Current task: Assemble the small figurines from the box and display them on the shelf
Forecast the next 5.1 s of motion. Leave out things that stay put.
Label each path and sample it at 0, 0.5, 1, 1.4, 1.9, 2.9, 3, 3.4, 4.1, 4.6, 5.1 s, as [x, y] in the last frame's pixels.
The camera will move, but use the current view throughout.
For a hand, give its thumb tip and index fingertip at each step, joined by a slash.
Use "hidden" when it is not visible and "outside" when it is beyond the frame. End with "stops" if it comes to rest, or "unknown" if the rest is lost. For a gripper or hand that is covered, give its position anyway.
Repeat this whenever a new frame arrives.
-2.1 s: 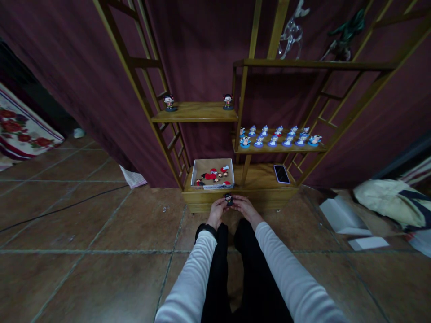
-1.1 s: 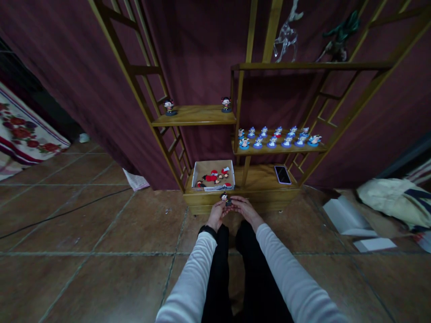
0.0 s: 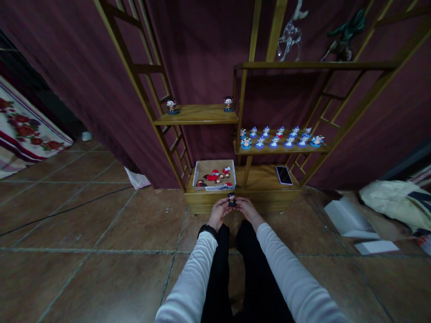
left hand: [229, 203]/[229, 200] [235, 207]/[231, 199] [234, 212]/[233, 202] [233, 212]/[233, 201] [234, 210]/[232, 202] [228, 203]/[227, 201] stops

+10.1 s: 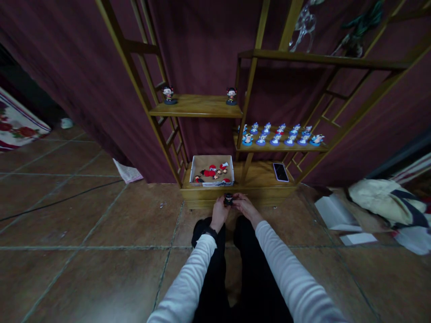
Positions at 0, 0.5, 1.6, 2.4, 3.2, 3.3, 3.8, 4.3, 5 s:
left hand: [229, 207]/[230, 198] [229, 207]/[231, 196] [228, 205]/[231, 196] [226, 204]/[227, 198] [226, 203]/[227, 198] [226, 204]/[227, 198] [227, 205]/[228, 197] [226, 206]/[228, 203] [226, 207]/[227, 206]

